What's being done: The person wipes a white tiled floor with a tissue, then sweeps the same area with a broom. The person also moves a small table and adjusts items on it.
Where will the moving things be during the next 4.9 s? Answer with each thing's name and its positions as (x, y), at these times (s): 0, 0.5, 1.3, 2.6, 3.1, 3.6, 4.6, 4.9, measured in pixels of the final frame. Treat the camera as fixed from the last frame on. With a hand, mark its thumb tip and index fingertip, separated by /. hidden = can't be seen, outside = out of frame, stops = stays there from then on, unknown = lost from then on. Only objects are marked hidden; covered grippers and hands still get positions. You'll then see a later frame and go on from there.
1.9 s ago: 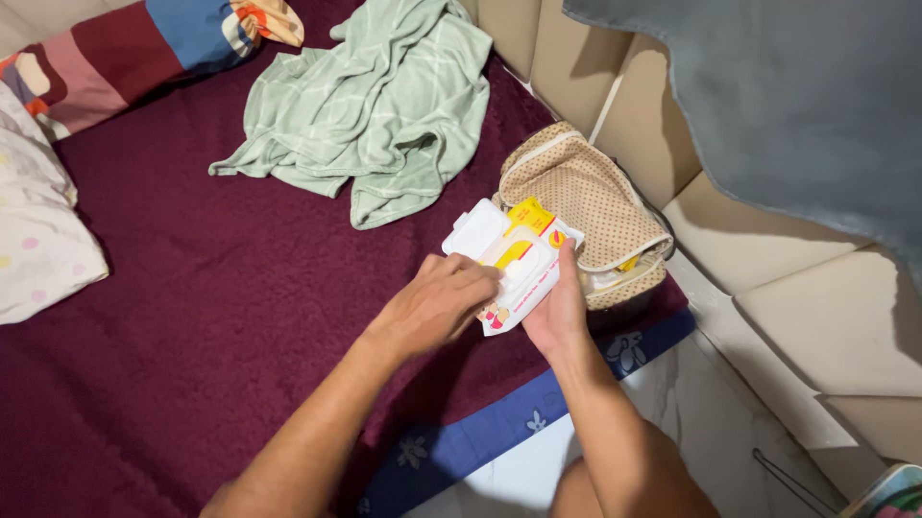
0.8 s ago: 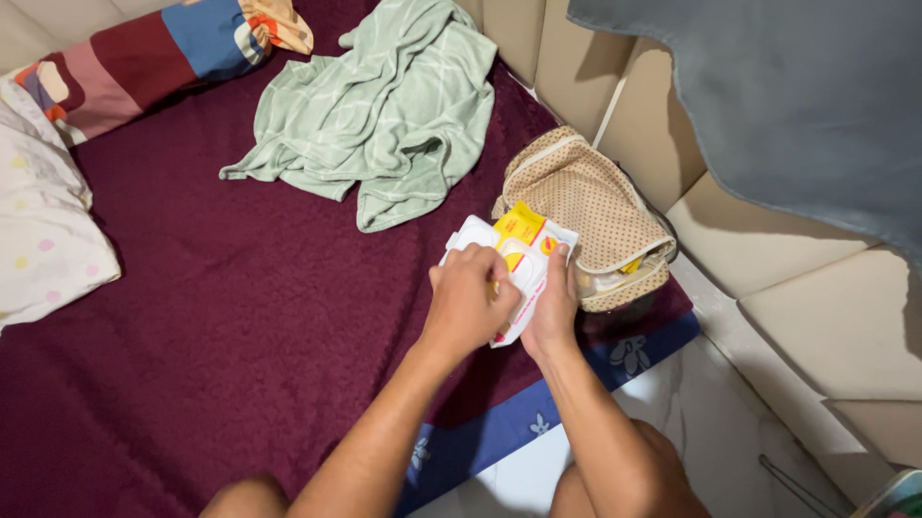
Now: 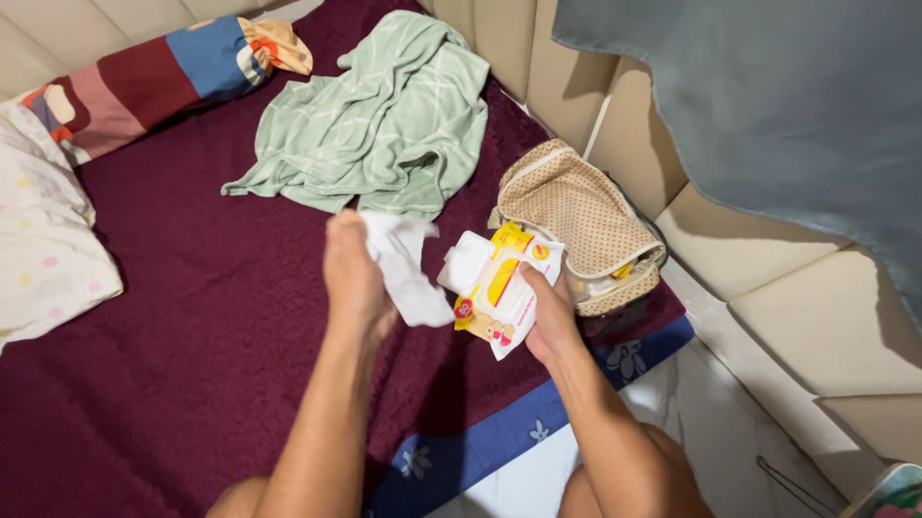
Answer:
yellow and white wet wipes pack: (504, 288) (514, 311) (510, 291) (514, 271) (517, 277) (512, 281) (580, 231) (584, 239)
white wet wipe: (405, 266) (437, 256) (491, 228) hidden hidden hidden (665, 296) (818, 334)
left hand: (357, 217)/(372, 210) (387, 224)/(397, 222) (504, 298)/(507, 258) (497, 314)/(494, 299) (502, 305)/(498, 295) (477, 247)/(442, 218) (605, 295)/(585, 248) (864, 303)/(840, 305)
right hand: (524, 268)/(527, 241) (533, 279)/(495, 266) (519, 267)/(511, 248) (528, 259)/(521, 240) (537, 253)/(523, 240) (526, 264)/(522, 241) (685, 305)/(688, 298) (872, 308)/(892, 216)

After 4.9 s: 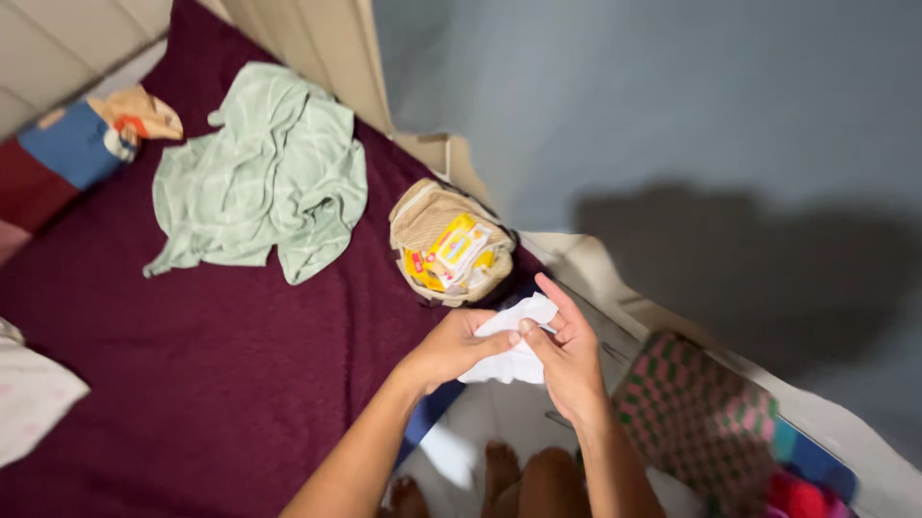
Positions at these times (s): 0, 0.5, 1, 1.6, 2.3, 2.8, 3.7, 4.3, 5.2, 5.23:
white wet wipe: (511, 342) outside outside hidden hidden outside outside outside outside outside
left hand: (515, 335)/(521, 327) outside unknown
right hand: (525, 329)/(537, 284) outside/(852, 488) outside unknown

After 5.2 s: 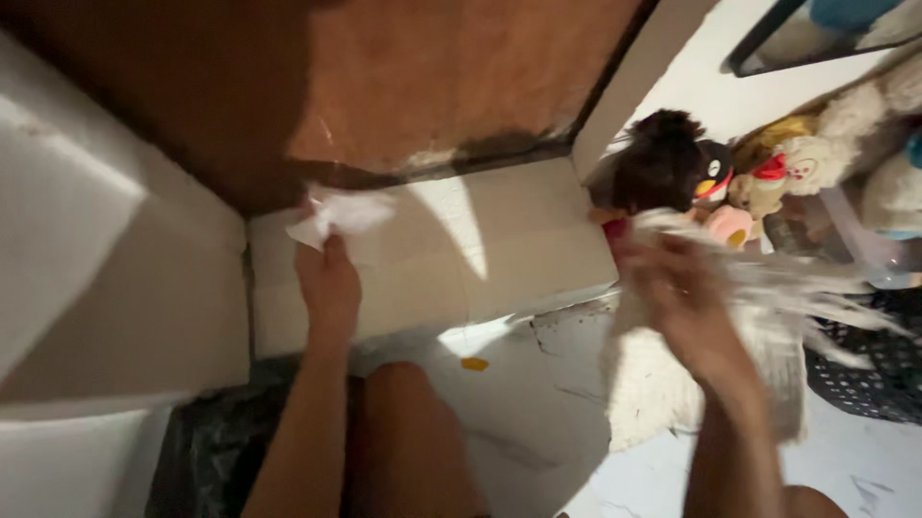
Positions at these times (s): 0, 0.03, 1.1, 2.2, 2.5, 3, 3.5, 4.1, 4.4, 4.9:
white wet wipe: (339, 214) (318, 218) (315, 294) (372, 219) (425, 213) (449, 214) (493, 268) (548, 278) (523, 269) (547, 251)
cream woven cloth mat: (706, 338) (698, 352) (597, 362) stops
left hand: (337, 238)/(320, 210) (333, 242)/(315, 209) (348, 300)/(329, 301) (411, 229)/(370, 205) (481, 218)/(439, 191) (496, 220)/(506, 199) (498, 247)/(509, 242) (522, 241)/(526, 234) (483, 234)/(493, 219) (342, 234)/(358, 209)
right hand: (647, 281)/(643, 250) (621, 284)/(621, 250) (493, 298)/(486, 275) (679, 371)/(644, 349) (683, 353)/(644, 329) (580, 292)/(585, 266) (569, 274)/(564, 257) (599, 262)/(599, 259) (547, 270)/(572, 260) (538, 258)/(566, 230)

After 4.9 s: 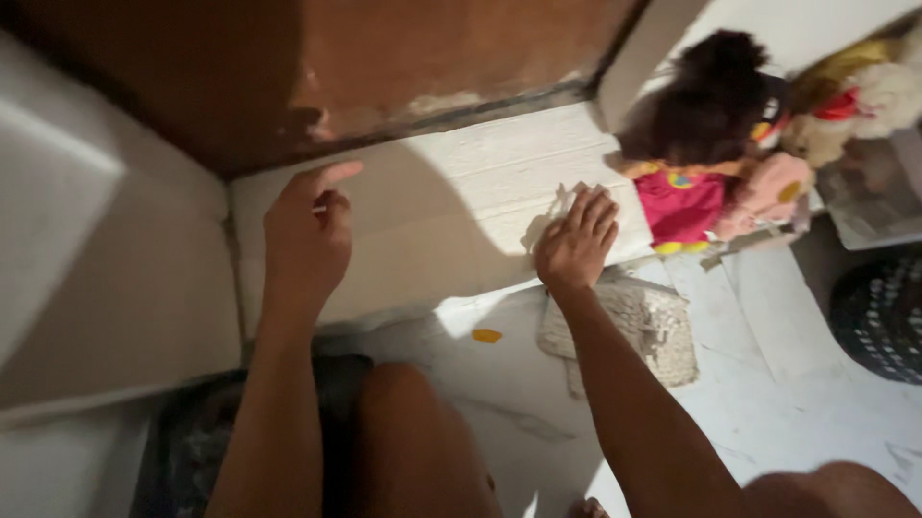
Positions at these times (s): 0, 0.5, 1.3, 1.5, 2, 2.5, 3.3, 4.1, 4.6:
white wet wipe: (569, 213) (438, 237) (457, 241) (463, 234) (460, 224) (490, 213) (533, 196) (615, 156) (606, 144)
left hand: (335, 199)/(352, 168) (295, 182)/(300, 148) (440, 228)/(436, 221) (412, 225)/(414, 216) (399, 241)/(406, 211) (337, 225)/(328, 189) (388, 198)/(388, 164) (376, 154)/(380, 123) (284, 184)/(291, 154)
right hand: (559, 221)/(592, 188) (396, 267)/(406, 226) (468, 231)/(475, 210) (503, 235)/(502, 215) (452, 248)/(477, 202) (376, 305)/(366, 286) (526, 225)/(536, 202) (618, 146)/(614, 145) (344, 264)/(349, 265)

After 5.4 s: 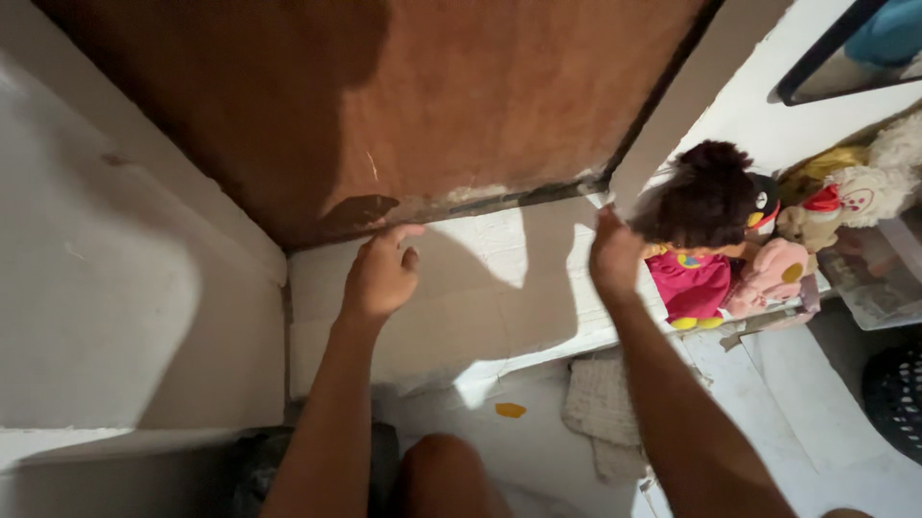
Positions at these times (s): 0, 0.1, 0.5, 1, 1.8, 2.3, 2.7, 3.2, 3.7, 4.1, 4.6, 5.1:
white wet wipe: (604, 209) (570, 233) (573, 263) (576, 302) (654, 321) (740, 419) (748, 438) (721, 428) (659, 304) (515, 315) (577, 339) (644, 363)
left hand: (410, 253)/(418, 230) (407, 250)/(415, 228) (386, 256)/(394, 235) (515, 243)/(525, 223) (607, 278)/(620, 260) (737, 414)/(739, 398) (739, 397)/(733, 405) (721, 415)/(711, 401) (537, 284)/(545, 263) (479, 262)/(484, 242) (431, 264)/(436, 241) (621, 313)/(635, 296)
right hand: (599, 220)/(594, 231) (553, 233)/(551, 240) (369, 323)/(364, 307) (600, 327)/(587, 327) (682, 342)/(681, 325) (790, 410)/(757, 402) (814, 434)/(767, 417) (755, 430)/(734, 417) (638, 316)/(650, 292) (503, 353)/(511, 318) (361, 384)/(356, 352) (684, 357)/(666, 342)

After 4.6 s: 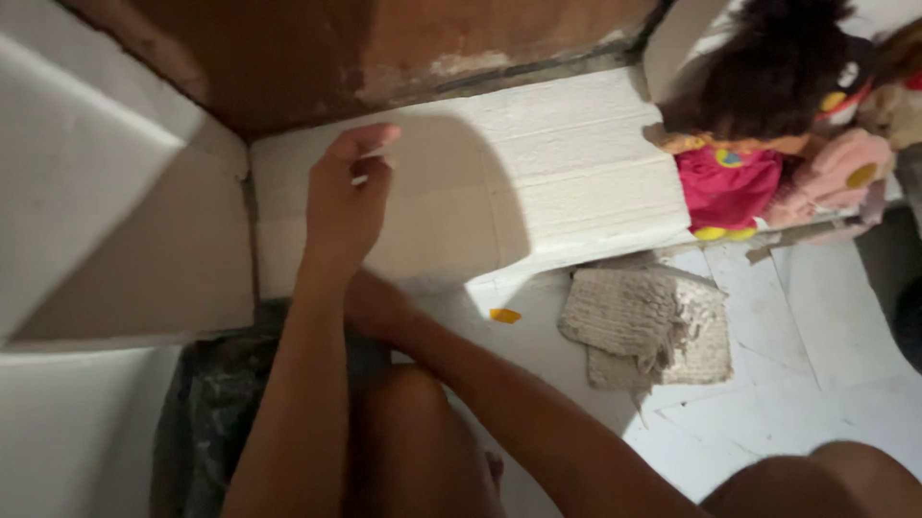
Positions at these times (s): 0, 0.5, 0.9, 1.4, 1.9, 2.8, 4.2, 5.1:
white wet wipe: (570, 251) (642, 280) (818, 356) outside outside outside outside outside
cream woven cloth mat: (645, 325) (645, 325) (672, 332) (646, 312) (860, 349) outside (646, 250) (646, 250)
left hand: (384, 161)/(391, 130) (620, 224)/(640, 203) (685, 316)/(690, 294) (631, 343)/(643, 327) (912, 333)/(909, 327) outside/(900, 320) outside outside
right hand: (329, 293)/(322, 260) (690, 275)/(672, 257) (852, 378)/(866, 343) outside outside outside outside outside

